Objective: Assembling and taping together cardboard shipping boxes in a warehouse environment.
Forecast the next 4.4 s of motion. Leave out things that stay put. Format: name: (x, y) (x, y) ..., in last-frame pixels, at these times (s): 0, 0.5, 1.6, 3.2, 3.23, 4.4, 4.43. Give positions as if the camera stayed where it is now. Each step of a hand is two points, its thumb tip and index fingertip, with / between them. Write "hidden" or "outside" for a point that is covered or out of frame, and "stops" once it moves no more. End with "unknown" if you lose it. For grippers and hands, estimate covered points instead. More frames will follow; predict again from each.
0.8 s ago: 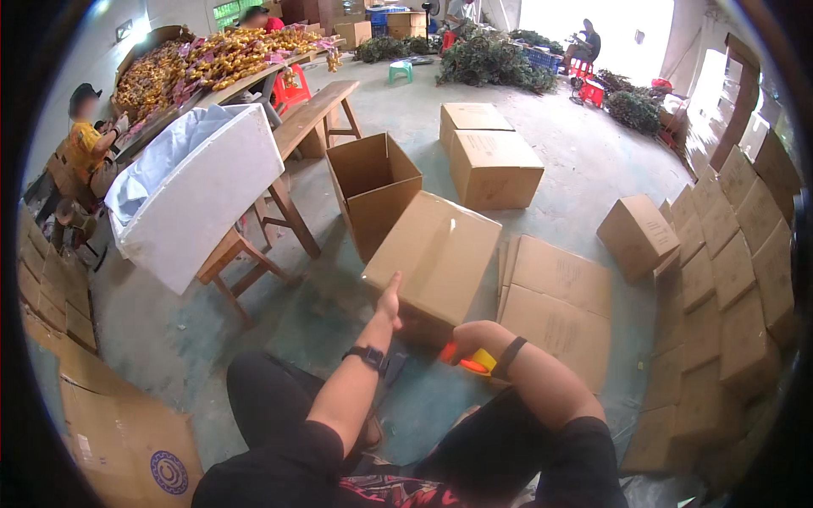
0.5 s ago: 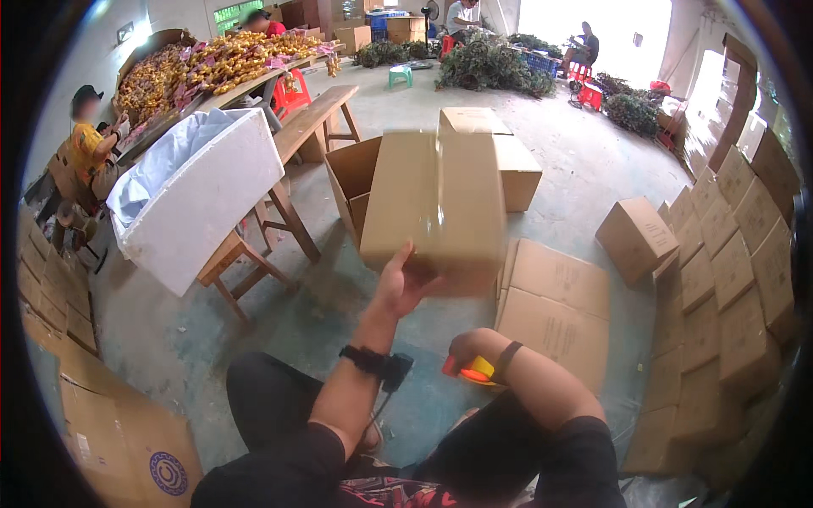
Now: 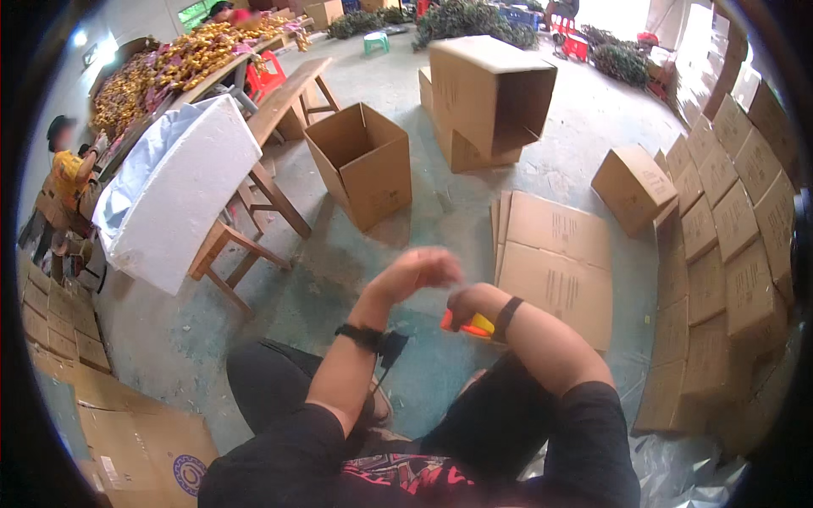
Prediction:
taped cardboard box: (492, 94) (541, 144) stops
orange tape dispenser: (467, 324) (456, 276) (465, 289) (455, 299) (454, 299) (484, 371) (481, 367)
untaped folding cardboard box: (555, 264) (555, 264) (555, 264) (427, 280) (426, 280) (416, 282) (415, 282)
left hand: (439, 260)/(450, 275) (474, 326)/(482, 335) (506, 312)/(507, 305) (329, 285)/(338, 276) (329, 284)/(336, 275) (322, 265)/(321, 261) (322, 265)/(321, 261)
right hand: (451, 331)/(458, 322) (466, 294)/(466, 277) (484, 304)/(477, 286) (470, 313)/(466, 282) (467, 314)/(464, 283) (503, 377)/(481, 348) (505, 377)/(480, 348)

